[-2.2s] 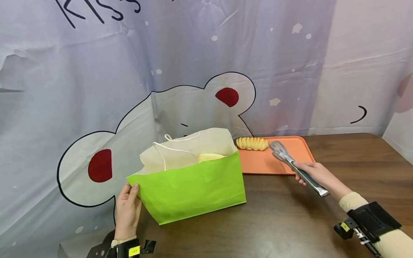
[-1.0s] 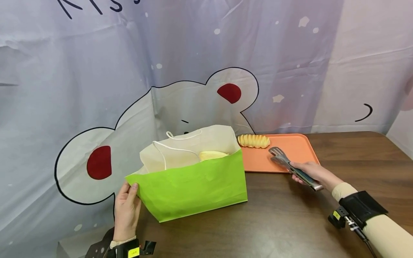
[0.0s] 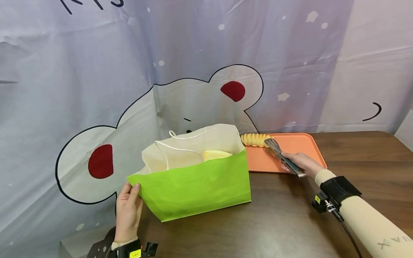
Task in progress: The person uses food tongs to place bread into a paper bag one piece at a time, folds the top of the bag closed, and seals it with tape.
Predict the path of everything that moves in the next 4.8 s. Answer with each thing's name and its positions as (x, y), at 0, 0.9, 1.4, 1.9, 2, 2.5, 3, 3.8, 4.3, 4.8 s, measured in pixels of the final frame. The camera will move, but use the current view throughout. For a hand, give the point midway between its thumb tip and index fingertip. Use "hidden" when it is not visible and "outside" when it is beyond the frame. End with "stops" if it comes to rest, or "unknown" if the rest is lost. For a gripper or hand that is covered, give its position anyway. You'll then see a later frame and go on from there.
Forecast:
metal food tongs: (285, 158) (281, 157) (282, 158) (286, 158) (287, 158) (292, 155) (294, 152) (293, 147) (290, 146) (286, 149)
ridged yellow bread roll: (257, 140) (257, 140) (257, 140) (261, 139) (262, 139) (263, 134) (260, 128) (252, 115) (244, 111) (235, 112)
right hand: (283, 157) (280, 157) (282, 157) (286, 157) (287, 157) (291, 155) (293, 150) (291, 146) (288, 146) (285, 151)

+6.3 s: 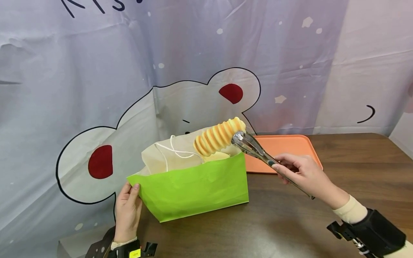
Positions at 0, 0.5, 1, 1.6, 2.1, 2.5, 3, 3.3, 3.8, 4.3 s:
metal food tongs: (271, 162) (272, 163) (271, 164) (270, 163) (271, 163) (274, 162) (281, 161) (287, 162) (298, 172) (306, 184)
ridged yellow bread roll: (219, 137) (220, 137) (219, 140) (225, 154) stops
right hand: (275, 169) (276, 170) (275, 170) (274, 169) (275, 169) (277, 168) (284, 166) (290, 168) (301, 175) (306, 183)

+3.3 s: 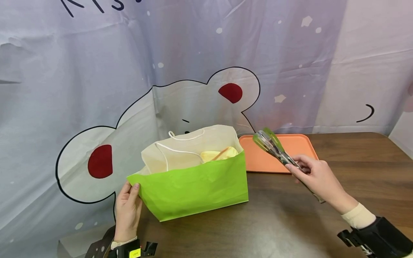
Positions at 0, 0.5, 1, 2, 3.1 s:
metal food tongs: (286, 161) (298, 172) (305, 184) (312, 195) (317, 207)
right hand: (289, 167) (300, 174) (306, 182) (312, 192) (315, 202)

